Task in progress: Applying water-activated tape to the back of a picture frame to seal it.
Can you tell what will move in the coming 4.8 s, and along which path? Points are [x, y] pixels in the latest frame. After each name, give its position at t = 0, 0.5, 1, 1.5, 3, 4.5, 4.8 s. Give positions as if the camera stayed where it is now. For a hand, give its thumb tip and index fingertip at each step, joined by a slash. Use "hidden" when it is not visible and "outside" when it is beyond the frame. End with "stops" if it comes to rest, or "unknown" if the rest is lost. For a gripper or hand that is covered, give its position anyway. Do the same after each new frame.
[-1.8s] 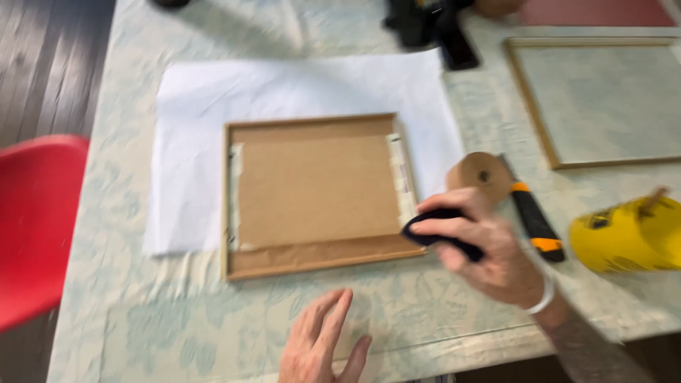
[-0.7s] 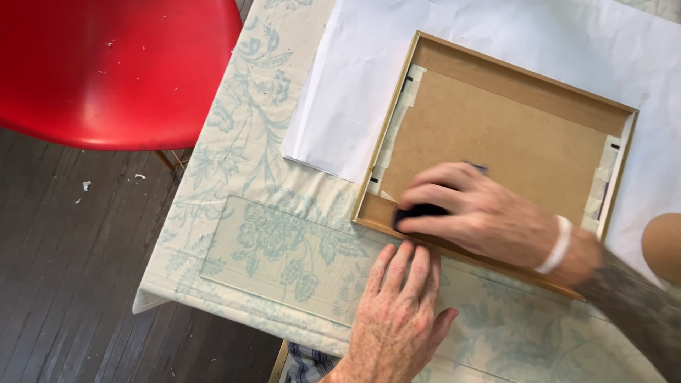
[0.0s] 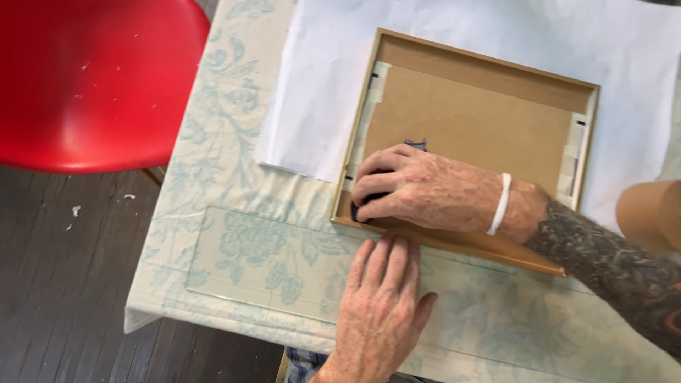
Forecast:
dark navy cloth: [375, 195] [556, 238] [575, 221] [569, 247] [401, 204] [444, 225] [445, 226]
left hand: [432, 295]/[410, 241] [437, 284]/[414, 238] [436, 279]/[414, 241] [439, 278]/[415, 240] [430, 287]/[410, 241] [438, 283]/[409, 238] [435, 281]/[410, 238]
right hand: [375, 215]/[360, 217] [564, 250]/[537, 263] [596, 237]/[566, 229] [584, 255]/[561, 265] [410, 224]/[389, 221] [462, 242]/[444, 234] [462, 240]/[440, 230]

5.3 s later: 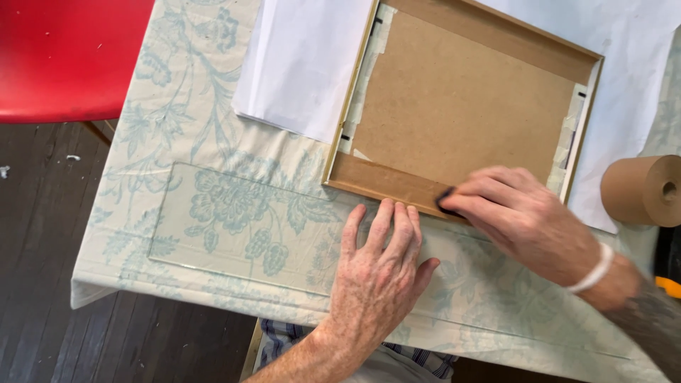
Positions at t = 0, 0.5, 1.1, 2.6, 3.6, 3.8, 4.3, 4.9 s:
dark navy cloth: [449, 201] [445, 201] [390, 184] [549, 224] [459, 190] [423, 182] [341, 161] [366, 192]
left hand: [435, 255]/[411, 207] [438, 260]/[409, 207] [440, 266]/[407, 212] [455, 272]/[422, 212] [449, 262]/[415, 204] [448, 259]/[413, 202] [433, 273]/[406, 210] [345, 135]/[346, 137]
right hand: [460, 216]/[443, 201] [459, 217]/[440, 203] [399, 205]/[385, 188] [562, 230]/[547, 231] [470, 201]/[456, 196] [437, 191]/[421, 189] [348, 170]/[338, 157] [344, 184]/[338, 179]

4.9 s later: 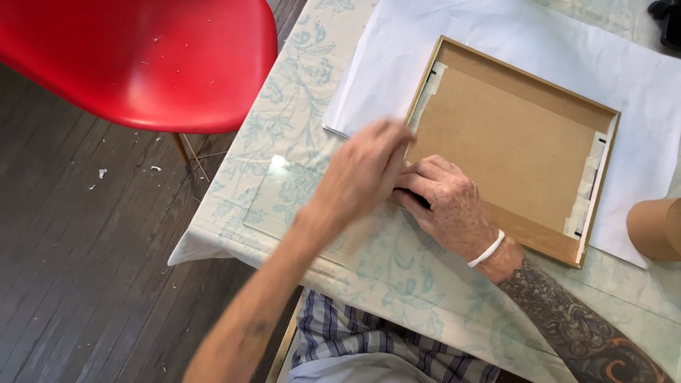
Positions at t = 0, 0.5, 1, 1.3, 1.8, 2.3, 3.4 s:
dark navy cloth: [415, 198] [416, 200] [564, 255] [562, 254] [558, 252] [563, 248] [411, 190]
left hand: [405, 150]/[405, 152] [433, 125]/[436, 79] [425, 127]/[433, 82] [431, 125]/[432, 79] [432, 129]/[429, 82] [432, 130]/[428, 83] [438, 125]/[429, 81]
right hand: [397, 191]/[394, 185] [400, 198]/[401, 193] [556, 272]/[553, 258] [484, 231]/[481, 223] [563, 278]/[560, 255] [584, 264]/[561, 253] [422, 196]/[412, 195]

